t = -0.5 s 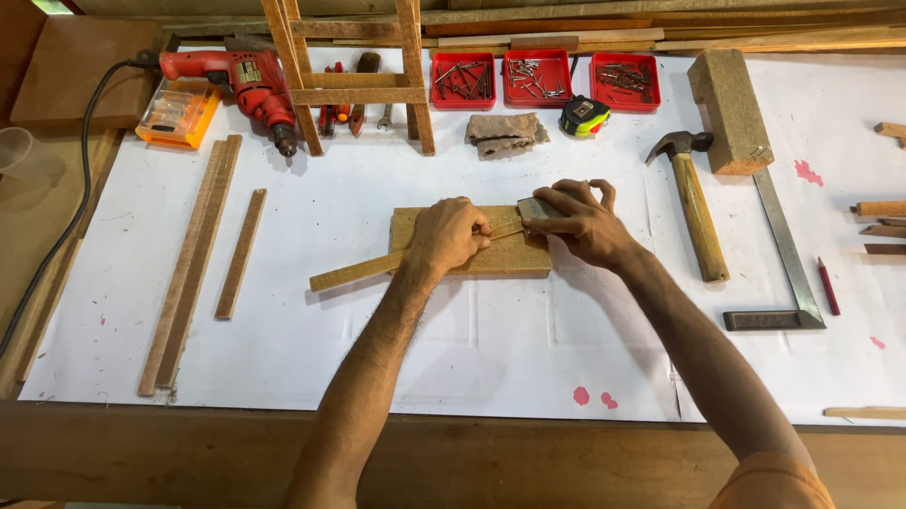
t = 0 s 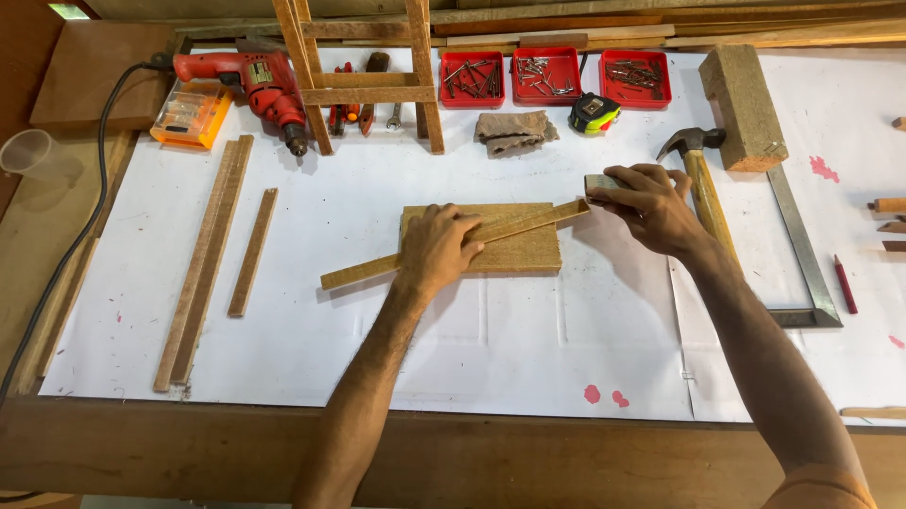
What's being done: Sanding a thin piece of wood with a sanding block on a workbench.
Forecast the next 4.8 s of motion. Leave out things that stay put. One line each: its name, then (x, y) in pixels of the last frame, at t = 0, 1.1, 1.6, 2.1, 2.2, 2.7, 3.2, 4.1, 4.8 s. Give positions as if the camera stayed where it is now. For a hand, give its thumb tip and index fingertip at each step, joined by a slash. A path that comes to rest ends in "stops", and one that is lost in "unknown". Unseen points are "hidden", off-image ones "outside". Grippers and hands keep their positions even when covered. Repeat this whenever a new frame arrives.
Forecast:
thin wooden strip: (456, 245) (434, 251) (435, 253) (439, 245) (433, 243) (429, 241) (425, 243) (433, 229) (408, 234)
grey sanding block: (607, 188) (543, 207) (565, 200) (573, 197) (555, 196) (433, 220) (461, 212) (440, 215) (514, 189)
left hand: (488, 253)/(484, 229) (464, 251)/(458, 237) (461, 253)/(454, 238) (452, 256)/(444, 227) (430, 254)/(416, 218) (364, 270)/(333, 272) (365, 277)/(336, 277) (371, 262)/(355, 270) (382, 251)/(369, 240)
right hand: (606, 211)/(591, 197) (545, 230)/(524, 224) (568, 218)/(547, 210) (568, 215)/(560, 197) (550, 216)/(541, 199) (436, 249)/(418, 237) (473, 234)/(451, 226) (440, 253)/(423, 229) (514, 212)/(494, 197)

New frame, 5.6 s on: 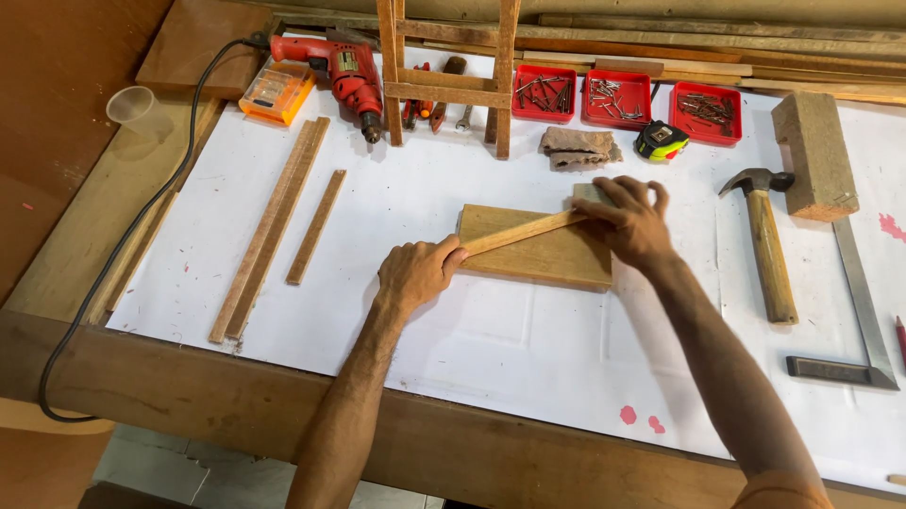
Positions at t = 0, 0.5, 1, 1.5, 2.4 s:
grey sanding block: (593, 198) (523, 222) (631, 190) (629, 205) (567, 219)
right hand: (579, 236)/(575, 209) (521, 252)/(508, 231) (629, 210)/(614, 193) (616, 224)/(611, 209) (556, 249)/(549, 230)

